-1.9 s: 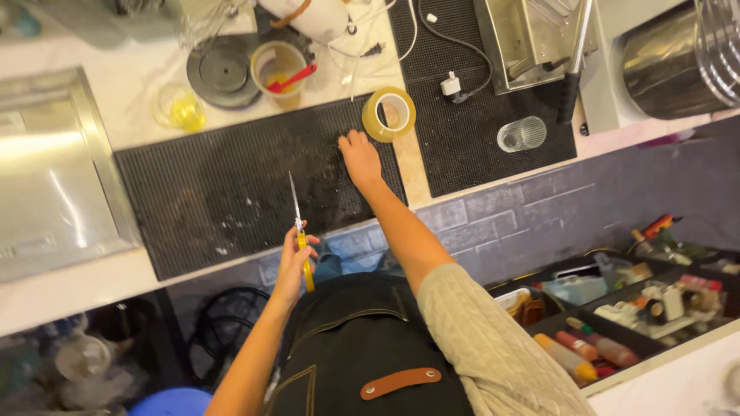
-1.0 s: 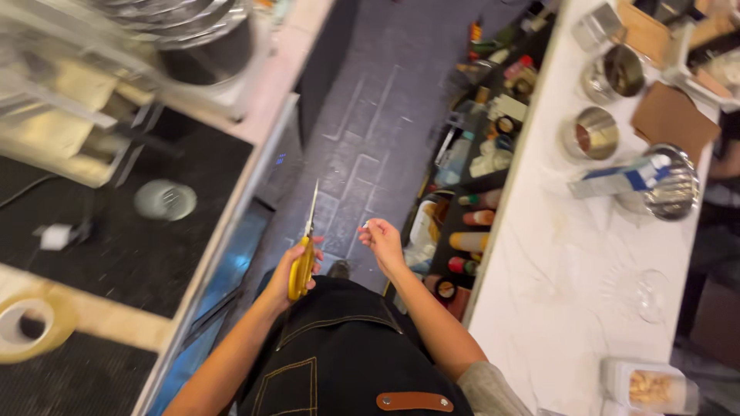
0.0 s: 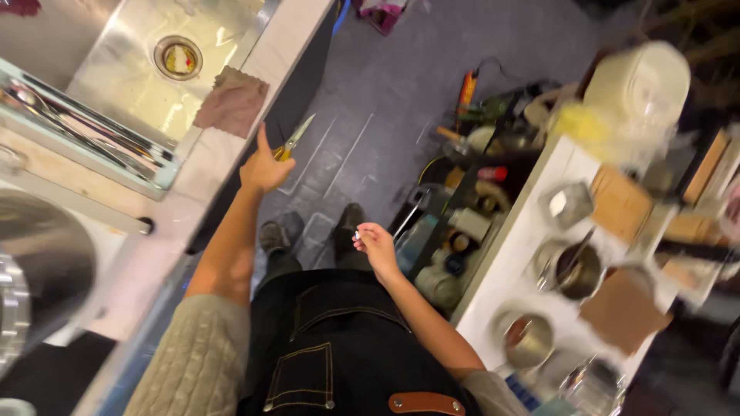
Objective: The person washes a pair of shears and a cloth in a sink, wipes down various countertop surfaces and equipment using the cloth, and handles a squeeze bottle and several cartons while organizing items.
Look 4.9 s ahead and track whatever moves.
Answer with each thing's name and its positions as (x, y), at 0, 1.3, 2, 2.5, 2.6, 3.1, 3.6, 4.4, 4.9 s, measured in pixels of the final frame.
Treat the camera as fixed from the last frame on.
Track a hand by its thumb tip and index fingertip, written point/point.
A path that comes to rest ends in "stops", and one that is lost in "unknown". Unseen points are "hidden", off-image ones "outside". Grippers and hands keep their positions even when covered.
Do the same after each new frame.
yellow-handled shears: (289, 143) (333, 247) (301, 171) (200, 101) (190, 86) (126, 29) (141, 26) (138, 42) (143, 52)
dark cabinet door: (235, 187) (256, 212) (256, 212) hidden hidden hidden hidden hidden hidden
left hand: (293, 165)/(257, 124) (337, 265)/(308, 232) (304, 180)/(311, 153) (216, 116)/(198, 88) (201, 99)/(195, 78) (144, 44)/(93, 40) (163, 13)/outside (167, 37)/(65, 13) (176, 51)/(81, 29)
right hand: (362, 233)/(359, 230) (300, 154)/(298, 139) (360, 144)/(354, 141) outside outside outside/(117, 3) (121, 10)/(136, 10) (95, 4)/(107, 5) (101, 15)/(103, 12)

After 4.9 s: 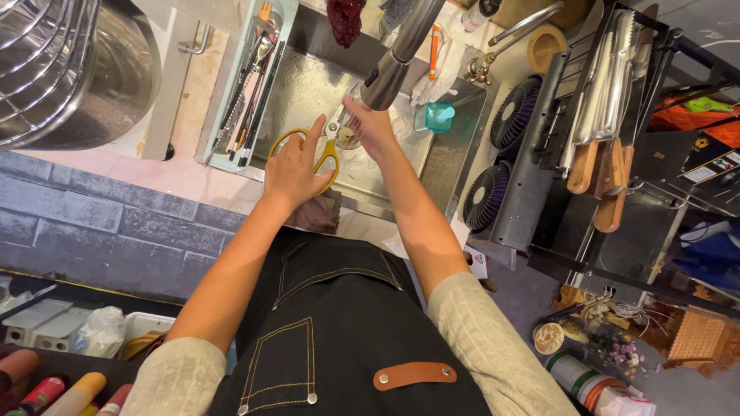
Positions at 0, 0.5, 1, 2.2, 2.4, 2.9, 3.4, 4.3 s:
yellow-handled shears: (325, 142) (347, 129) (381, 124) (338, 143) (339, 137) (306, 152) (335, 100) (388, 169)
left hand: (330, 173)/(319, 114) (345, 148)/(340, 103) (387, 108)/(367, 101) (267, 131)/(260, 95) (310, 125)/(307, 107) (316, 168)/(306, 120) (351, 125)/(353, 118) (249, 134)/(245, 123)
right hand: (348, 101)/(353, 100) (365, 88)/(368, 87) (397, 119)/(381, 116) (364, 108)/(356, 112) (366, 100)/(366, 98) (350, 92)/(363, 85) (393, 61)/(381, 62) (385, 141)/(378, 143)

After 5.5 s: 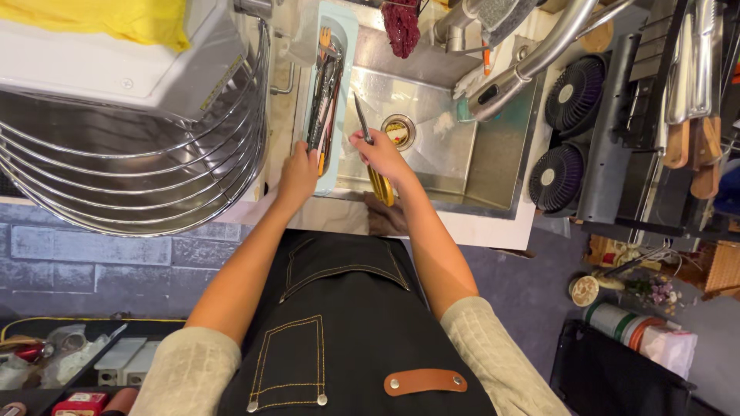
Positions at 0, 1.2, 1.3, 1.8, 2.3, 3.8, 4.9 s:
yellow-handled shears: (375, 165) (401, 185) (400, 187) (395, 191) (385, 188) (139, 298) outside
black chopsticks bunch: (317, 121) (403, 144) (403, 146) (397, 149) (394, 148) (137, 308) outside
thin dark tweezers: hidden (333, 90) (335, 90) (331, 99) (338, 101) (121, 328) outside
left hand: (315, 152)/(307, 151) (315, 124)/(308, 113) (317, 127)/(311, 121) (323, 132)/(314, 129) (327, 128)/(322, 139) (83, 368)/(98, 355) outside
right hand: (352, 140)/(351, 143) (398, 141)/(398, 157) (399, 142)/(398, 156) (394, 142)/(393, 158) (392, 139)/(389, 154) (159, 260)/(161, 284) outside

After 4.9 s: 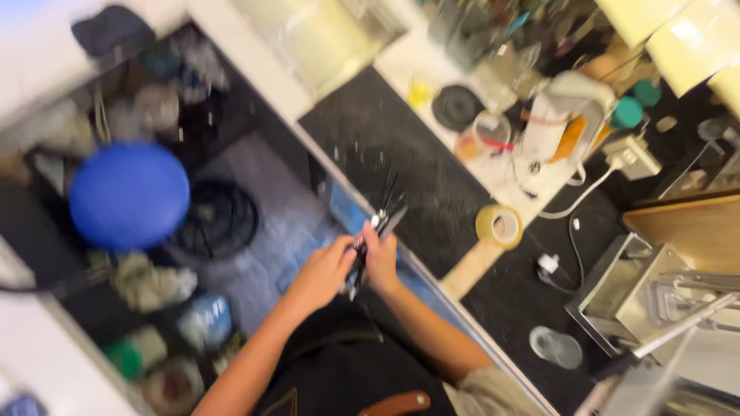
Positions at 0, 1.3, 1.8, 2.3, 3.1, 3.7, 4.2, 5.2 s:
yellow-handled shears: (382, 235) (391, 167) (371, 173) (356, 124) (329, 132) (338, 146) (332, 155) (349, 137)
black chopsticks bunch: (370, 240) (399, 166) (378, 174) (357, 119) (320, 107) (319, 106) (313, 94) hidden
thin dark tweezers: (361, 252) outside hidden hidden hidden hidden hidden hidden
left hand: (352, 252)/(352, 245) outside outside (396, 87)/(389, 105) (346, 79)/(340, 92) (335, 87)/(331, 97) (331, 85)/(321, 101) outside
right hand: (368, 224)/(364, 236) (407, 157)/(392, 162) (398, 169)/(380, 171) (371, 116)/(359, 124) (349, 116)/(334, 118) (356, 135)/(345, 134) (360, 149)/(342, 146) (364, 146)/(362, 140)

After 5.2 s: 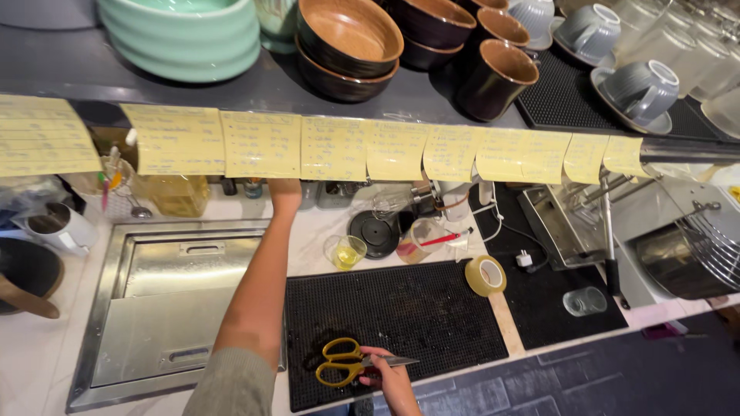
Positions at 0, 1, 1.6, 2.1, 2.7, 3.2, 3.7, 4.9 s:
yellow-handled shears: (353, 363) (253, 348) (295, 306) (263, 162) (251, 138) hidden hidden hidden
left hand: (289, 165)/(289, 162) (254, 341)/(258, 330) (292, 331)/(278, 299) unknown
right hand: (374, 354)/(361, 350) (300, 403)/(299, 368) (294, 324)/(288, 324) (269, 196)/(266, 208) (253, 130)/(249, 144) (359, 377)/(346, 383) outside outside

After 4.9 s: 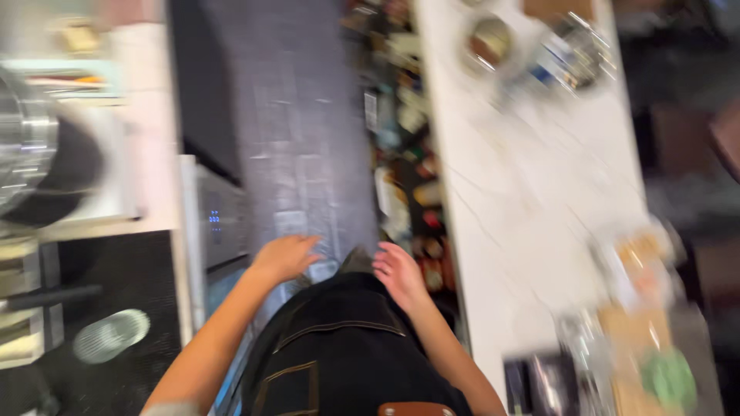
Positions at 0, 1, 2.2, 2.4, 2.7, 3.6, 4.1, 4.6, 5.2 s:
brown cloth: (135, 10) (77, 2) outside outside outside outside outside outside outside
left hand: (320, 259)/(318, 239) (206, 109)/(192, 108) outside outside outside outside outside outside outside
right hand: (392, 251)/(384, 247) (191, 76)/(145, 59) outside outside outside outside outside outside outside

